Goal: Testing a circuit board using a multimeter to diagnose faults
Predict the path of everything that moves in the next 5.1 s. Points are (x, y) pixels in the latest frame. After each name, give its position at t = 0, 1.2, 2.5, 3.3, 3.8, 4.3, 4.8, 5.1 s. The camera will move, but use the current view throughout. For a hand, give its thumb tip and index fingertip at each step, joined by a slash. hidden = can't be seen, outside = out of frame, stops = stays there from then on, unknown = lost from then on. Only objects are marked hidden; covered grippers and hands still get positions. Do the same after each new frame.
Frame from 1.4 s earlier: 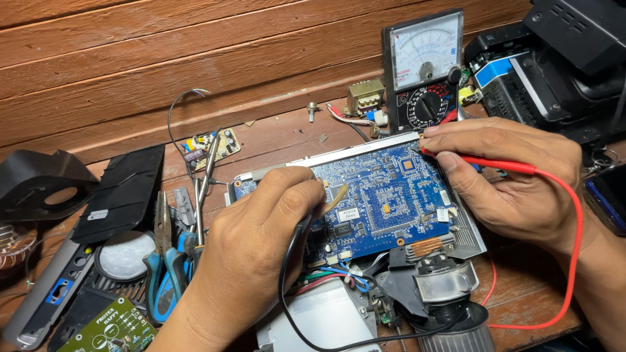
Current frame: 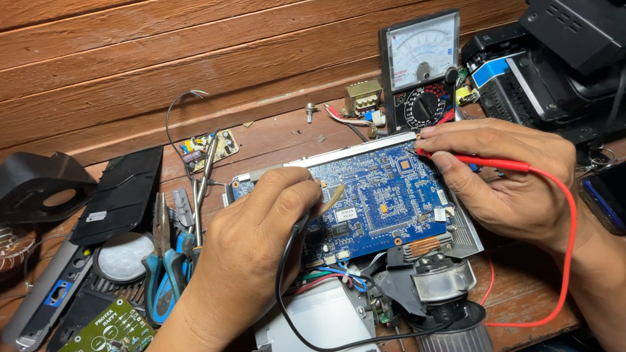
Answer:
red multimeter probe: (473, 160) (475, 162) (503, 189) (496, 192) (496, 190) (497, 189) (499, 184) (481, 182)
black multimeter probe: (305, 218) (298, 221) (301, 217) (299, 216) (299, 216) (297, 216) (235, 184) (207, 198)
left hand: (297, 220)/(319, 191) (300, 211)/(316, 190) (300, 211)/(316, 190) (295, 211)/(316, 191) (295, 211)/(316, 189) (297, 211)/(316, 189) (249, 174)/(252, 172) (215, 188)/(224, 185)
right hand: (436, 152)/(425, 144) (436, 153)/(425, 145) (461, 189)/(445, 178) (458, 193)/(444, 186) (458, 190)/(444, 188) (458, 188)/(440, 185) (465, 187)/(439, 176) (441, 186)/(425, 170)

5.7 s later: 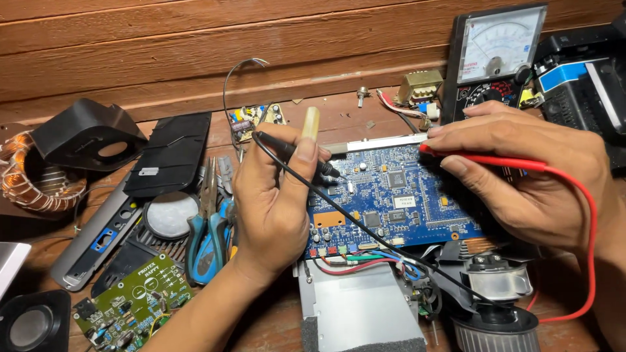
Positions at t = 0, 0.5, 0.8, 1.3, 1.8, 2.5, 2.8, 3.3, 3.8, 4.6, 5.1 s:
red multimeter probe: (481, 158) (496, 153) (499, 152) (492, 158) (489, 160) (490, 144) (524, 137) (516, 132) (515, 133) (527, 132) (485, 177)
black multimeter probe: (293, 154) (291, 159) (290, 156) (295, 155) (295, 154) (290, 157) (297, 154) (300, 156) (301, 158) (294, 155) (329, 169)
left hand: (303, 144)/(314, 155) (297, 148)/(307, 153) (301, 148)/(305, 152) (306, 152)/(312, 155) (309, 151)/(312, 156) (302, 149)/(303, 151) (310, 149)/(310, 153) (312, 153)/(314, 155) (314, 150)/(314, 156) (309, 148)/(311, 148) (347, 169)/(349, 161)
right hand: (445, 159)/(435, 146) (469, 152)/(452, 147) (468, 149)/(454, 145) (460, 156)/(448, 151) (457, 158)/(445, 153) (464, 140)/(452, 134) (497, 126)/(471, 123) (492, 123)/(476, 120) (491, 126)/(465, 118) (507, 122)/(473, 112) (458, 179)/(446, 165)

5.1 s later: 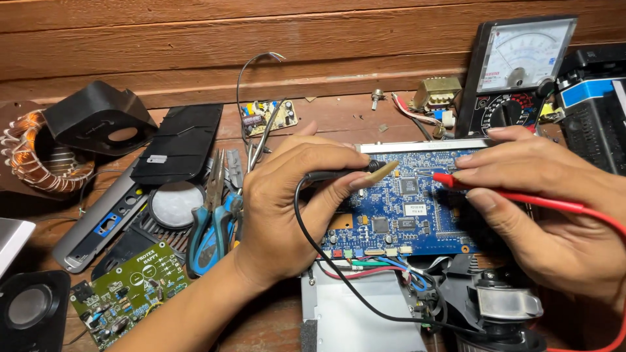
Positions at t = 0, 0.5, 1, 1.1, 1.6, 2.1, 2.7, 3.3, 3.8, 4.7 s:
red multimeter probe: (505, 194) (482, 208) (473, 202) (473, 203) (467, 210) stops
right hand: (475, 194)/(463, 178) (459, 210)/(434, 187) (451, 197)/(431, 179) (451, 197)/(431, 179) (446, 215)/(425, 189) stops

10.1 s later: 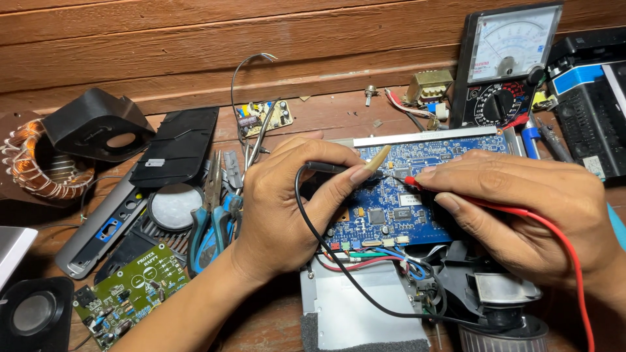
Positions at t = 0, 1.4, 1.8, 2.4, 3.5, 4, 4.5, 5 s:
red multimeter probe: (465, 198) (466, 200) (468, 199) (469, 199) (464, 197) (463, 197) (464, 197) (486, 167)
right hand: (442, 200)/(423, 181) (445, 203)/(422, 184) (448, 200)/(424, 183) (448, 201)/(425, 183) (442, 200)/(419, 181) (441, 201)/(420, 180) (441, 201)/(418, 182) (464, 167)/(447, 154)

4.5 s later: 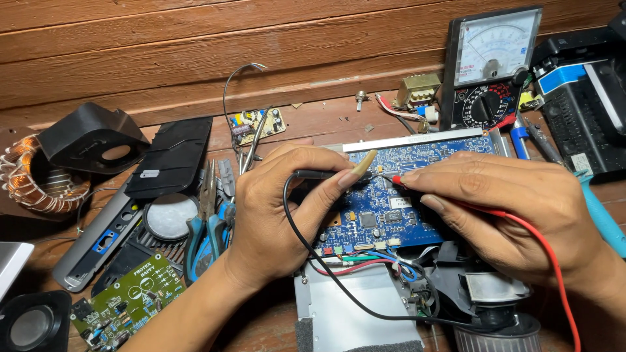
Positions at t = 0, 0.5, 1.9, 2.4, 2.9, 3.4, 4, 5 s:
red multimeter probe: (449, 198) (471, 169) (464, 174) (462, 175) (456, 178) (456, 179) (458, 179) (468, 175)
black multimeter probe: (331, 175) (328, 175) (351, 136) (348, 132) (347, 131) (349, 132) stops
left hand: (350, 173)/(352, 174) (351, 174)/(353, 174) (373, 142)/(367, 138) (369, 132)/(361, 138) (367, 131)/(356, 135) (369, 133)/(359, 133) (368, 134)/(358, 136) (373, 136)/(366, 136)
right hand: (427, 203)/(405, 185) (449, 169)/(433, 157) (444, 175)/(426, 162) (442, 177)/(425, 162) (437, 181)/(416, 167) (436, 180)/(416, 168) (434, 180)/(415, 169) (446, 174)/(427, 164)

